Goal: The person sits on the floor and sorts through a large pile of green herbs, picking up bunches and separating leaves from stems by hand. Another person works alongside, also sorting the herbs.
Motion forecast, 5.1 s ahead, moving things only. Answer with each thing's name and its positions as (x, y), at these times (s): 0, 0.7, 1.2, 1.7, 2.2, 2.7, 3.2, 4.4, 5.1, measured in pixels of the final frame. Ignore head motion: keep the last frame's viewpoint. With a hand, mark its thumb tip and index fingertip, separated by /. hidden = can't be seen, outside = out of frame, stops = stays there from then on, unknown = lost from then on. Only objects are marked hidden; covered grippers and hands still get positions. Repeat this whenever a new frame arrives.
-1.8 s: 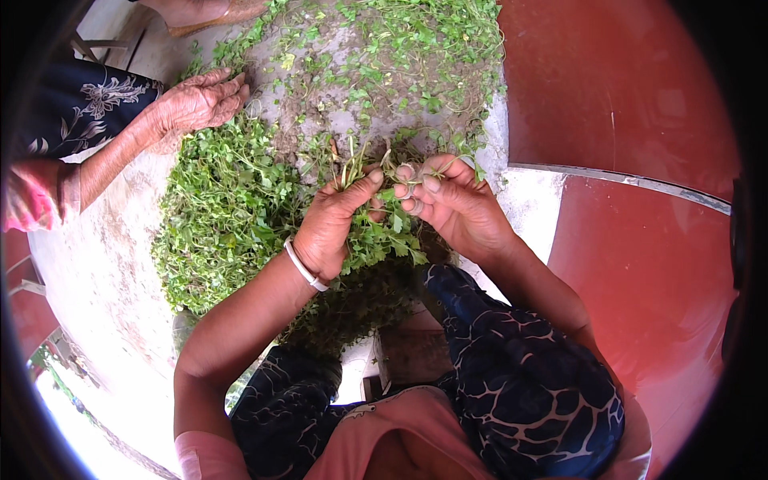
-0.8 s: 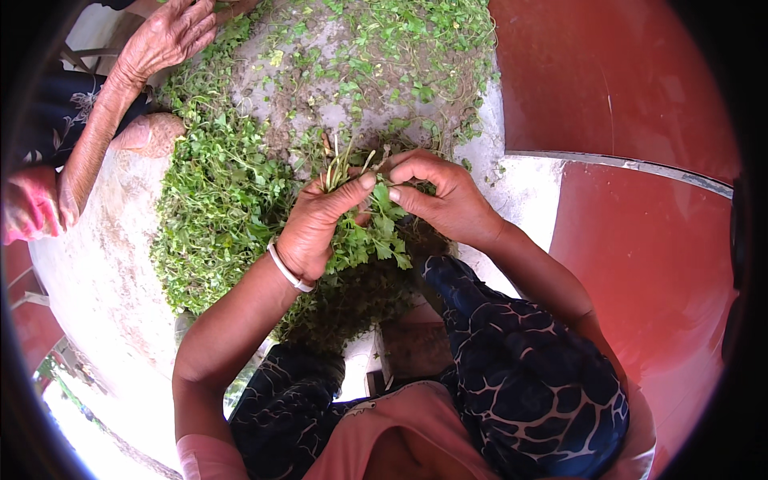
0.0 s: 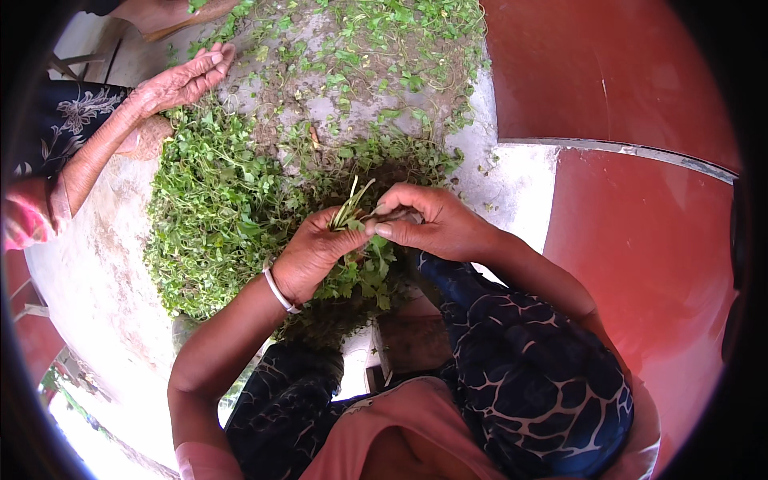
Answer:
thick bunch of green herbs: (355, 246) (359, 259) (336, 262) (345, 255) (353, 253) (371, 234) (364, 231) (360, 234) (367, 250)
leafy herb sprig: hidden hidden hidden hidden (445, 172) (420, 168) (396, 198) (385, 213) (388, 206)
left hand: (372, 228)/(372, 221) (370, 252)/(375, 241) (340, 245)/(345, 248) (355, 234)/(358, 228) (375, 235)/(372, 225) (392, 202)/(395, 200) (381, 193)/(395, 183) (377, 204)/(383, 199) (386, 233)/(389, 224)
right hand: (382, 231)/(377, 221) (379, 248)/(379, 244) (431, 187)/(432, 174) (461, 168)/(463, 164) (461, 172)/(460, 163) (443, 169)/(448, 168) (418, 219)/(416, 211) (407, 241)/(402, 233) (393, 213)/(391, 215)

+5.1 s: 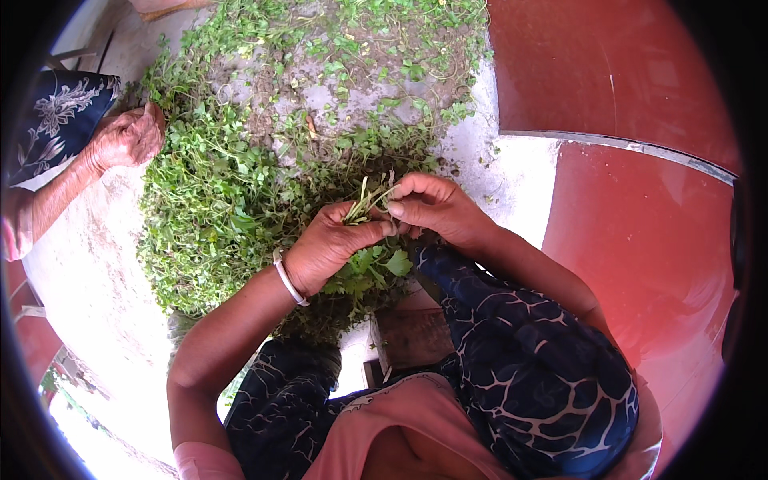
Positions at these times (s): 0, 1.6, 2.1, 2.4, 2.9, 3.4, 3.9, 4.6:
thick bunch of green herbs: (368, 244) (365, 247) (347, 248) (346, 244) (350, 238) (356, 230) (384, 218) (323, 250)
branched herb sprig: hidden hidden hidden (430, 135) (446, 123) (413, 147) (399, 182) hidden
left hand: (388, 227)/(392, 217) (380, 236)/(381, 233) (359, 226)/(361, 223) (356, 228)/(358, 225) (364, 223)/(363, 220) (372, 208)/(370, 202) (381, 214)/(394, 172) (329, 239)/(340, 229)
right hand: (396, 206)/(393, 207) (403, 216)/(401, 215) (440, 141)/(447, 141) (434, 139)/(441, 138) (468, 138)/(468, 138) (461, 150)/(457, 145) (422, 191)/(419, 188) (414, 192)/(414, 181)

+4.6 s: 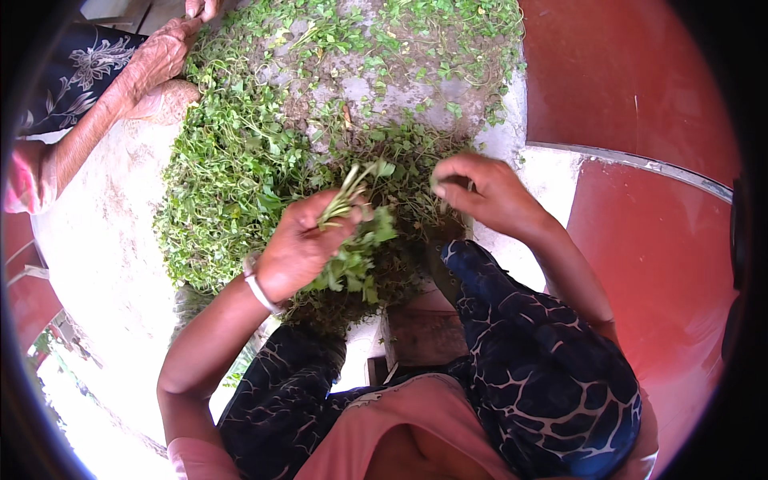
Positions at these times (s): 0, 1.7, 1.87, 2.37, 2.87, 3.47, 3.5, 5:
thick bunch of green herbs: (350, 234) (318, 297) (253, 333) (218, 422) (191, 339) hidden hidden hidden
left hand: (358, 224)/(370, 215) (322, 276)/(326, 266) (242, 310)/(251, 297) (202, 411)/(207, 402) (196, 339)/(186, 333) (191, 377)/(187, 365) (191, 383)/(188, 371) (371, 252)/(383, 228)
right hand: (446, 188)/(446, 177) (355, 261)/(356, 258) (370, 242)/(368, 241) (407, 220)/(407, 224) (422, 209)/(419, 211) (412, 219)/(408, 219) (406, 221)/(402, 221) (448, 29)/(461, 8)

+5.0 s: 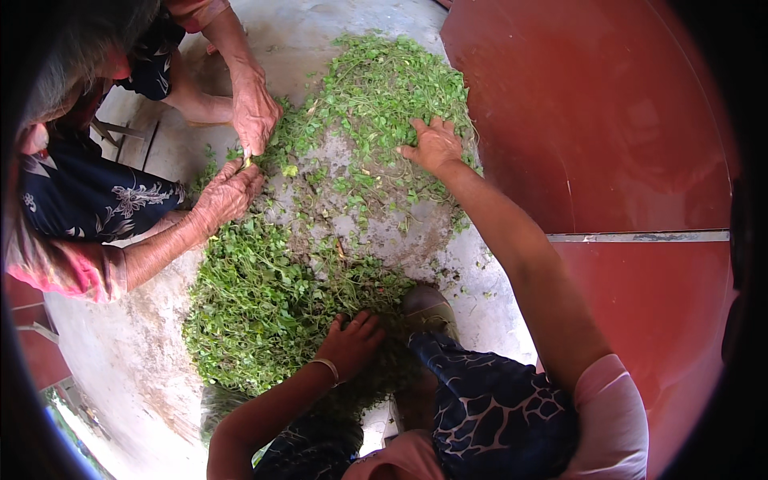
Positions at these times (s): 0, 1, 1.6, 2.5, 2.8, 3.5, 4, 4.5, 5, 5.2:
small bunch of herb stems: hidden (372, 201) (372, 201) (372, 267) (342, 289) (353, 285) (353, 301) (324, 307) (315, 317) (343, 321)
long thin herb stem: hidden hidden hidden hidden hidden (389, 214) (379, 260) hidden hidden hidden
tangled herb sprigs: hidden hidden hidden hidden hidden hidden hidden hidden (413, 242) (406, 263)
left hand: (372, 351)/(380, 331) (368, 352)/(378, 333) (366, 353)/(376, 333) (361, 249)/(370, 251) (319, 249)/(342, 250) (350, 245)/(362, 244) (359, 253)/(372, 259) (285, 263)/(303, 275) (309, 278)/(320, 291) (359, 284)/(364, 291)
right hand: (411, 149)/(419, 124) (454, 207)/(448, 192) (417, 209)/(423, 199) (402, 276)/(400, 268) (428, 241)/(425, 233) (416, 235)/(420, 227) (417, 254)/(417, 245) (422, 247)/(417, 232) (429, 242)/(428, 240) (424, 248)/(421, 246)

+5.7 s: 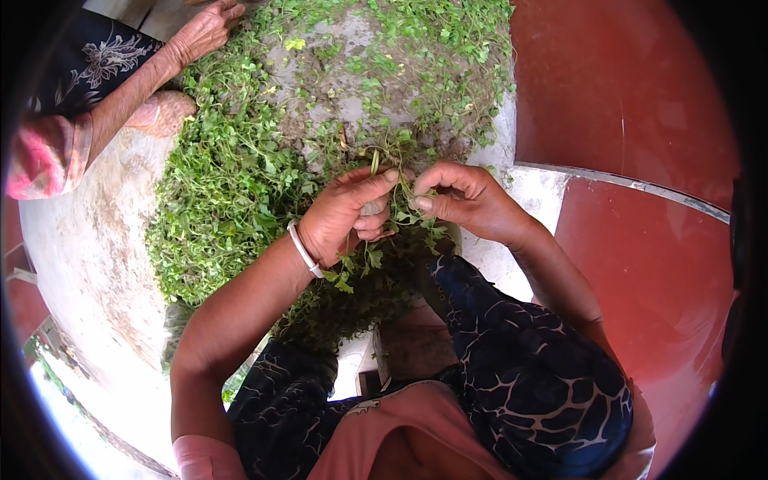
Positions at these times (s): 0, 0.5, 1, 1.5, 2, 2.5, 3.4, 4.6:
small bunch of herb stems: (360, 222) (353, 223) (355, 221) (354, 214) (365, 223) (370, 227) (297, 188) (283, 260)
tangled herb sprigs: (404, 198) (400, 194) (398, 216) (406, 217) (404, 224) (408, 227) (432, 166) hidden
left hand: (393, 172)/(385, 184) (390, 184)/(391, 184) (393, 190)/(389, 194) (386, 189)/(384, 192) (390, 205)/(388, 207) (397, 221)/(395, 221) (309, 162)/(314, 155) (264, 201)/(282, 205)
right hand: (422, 204)/(419, 198) (432, 166)/(422, 143) (419, 201)/(411, 194) (423, 193)/(419, 194) (414, 200)/(412, 200) (412, 203)/(408, 203) (443, 151)/(434, 145) (341, 238)/(328, 208)

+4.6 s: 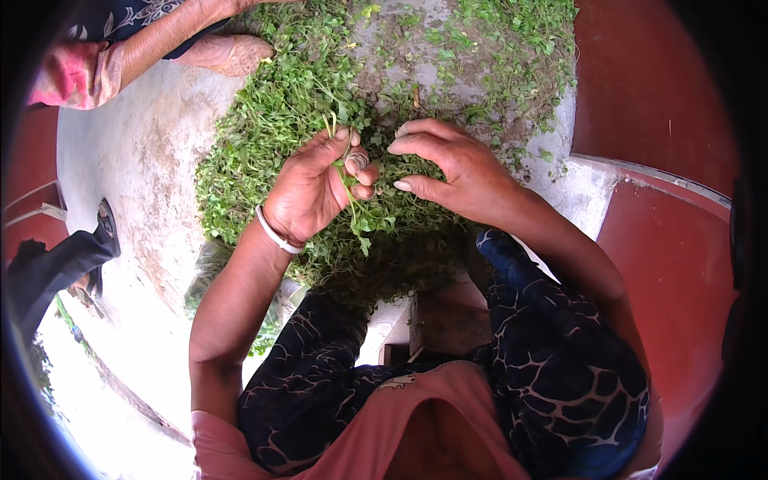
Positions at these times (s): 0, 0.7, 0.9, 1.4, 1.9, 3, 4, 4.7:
small bunch of herb stems: (350, 192) (320, 191) (334, 192) (421, 185) (403, 197) (390, 189) (404, 184) (414, 166)
slender herb sprig: hidden (412, 172) (419, 173) (436, 184) (432, 195) hidden hidden hidden
small herb sprig: hidden hidden hidden hidden hidden (477, 115) (442, 165) (451, 160)
left hand: (342, 132)/(360, 138) (310, 126)/(323, 130) (335, 128)/(346, 137) (439, 198)/(434, 191) (424, 202)/(423, 203) (402, 169)/(405, 179) (425, 142)/(433, 157) (438, 166)/(431, 162)
right hand: (410, 183)/(401, 152) (458, 152)/(450, 159) (467, 151)/(459, 158) (447, 171)/(442, 182) (453, 181)/(446, 191) (483, 127)/(485, 116) (461, 177)/(464, 166) (466, 162)/(467, 158)

